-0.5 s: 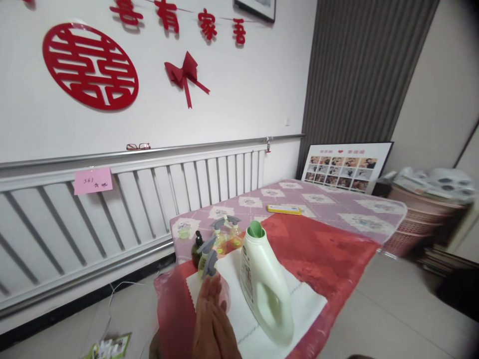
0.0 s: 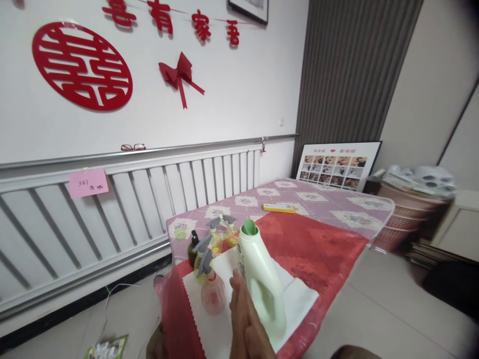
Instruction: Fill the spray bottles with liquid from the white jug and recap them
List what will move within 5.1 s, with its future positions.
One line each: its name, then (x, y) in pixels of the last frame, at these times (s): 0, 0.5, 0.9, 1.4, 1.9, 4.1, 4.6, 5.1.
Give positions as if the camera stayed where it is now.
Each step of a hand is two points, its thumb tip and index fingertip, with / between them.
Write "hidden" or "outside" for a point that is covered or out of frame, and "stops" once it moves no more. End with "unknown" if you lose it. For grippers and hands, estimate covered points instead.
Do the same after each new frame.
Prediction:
pink translucent spray bottle: (213, 295) (213, 295) (213, 295) (213, 295) (213, 295) (157, 308) (188, 302) (215, 298)
gray trigger spray head: (205, 263) (205, 263) (205, 263) (205, 263) (205, 263) (209, 299) (206, 305) (206, 306)

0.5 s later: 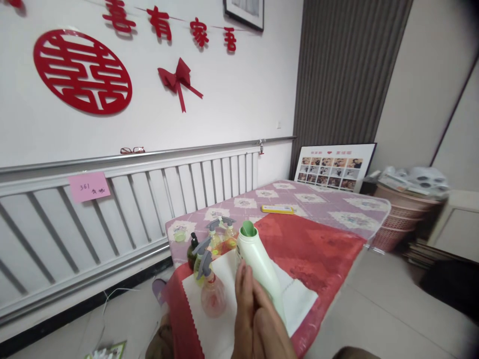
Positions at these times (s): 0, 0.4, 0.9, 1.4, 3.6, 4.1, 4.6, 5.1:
pink translucent spray bottle: (214, 297) (214, 297) (214, 297) (214, 297) (154, 309) (186, 303) (214, 298) (238, 293)
gray trigger spray head: (205, 265) (205, 265) (205, 265) (205, 265) (208, 302) (205, 308) stops
white jug with green spout: (260, 271) (260, 271) (260, 271) (260, 271) (260, 271) (260, 271) (257, 280) (277, 275)
left hand: (249, 285)/(245, 276) (229, 240)/(225, 258) (220, 236)/(228, 258) unknown
right hand: (254, 303)/(245, 282) (278, 241)/(279, 263) (280, 238)/(274, 266) (271, 247)/(271, 256) (218, 299)/(208, 296) (221, 302)/(207, 295) (274, 301)/(280, 291) (287, 277)/(289, 274)

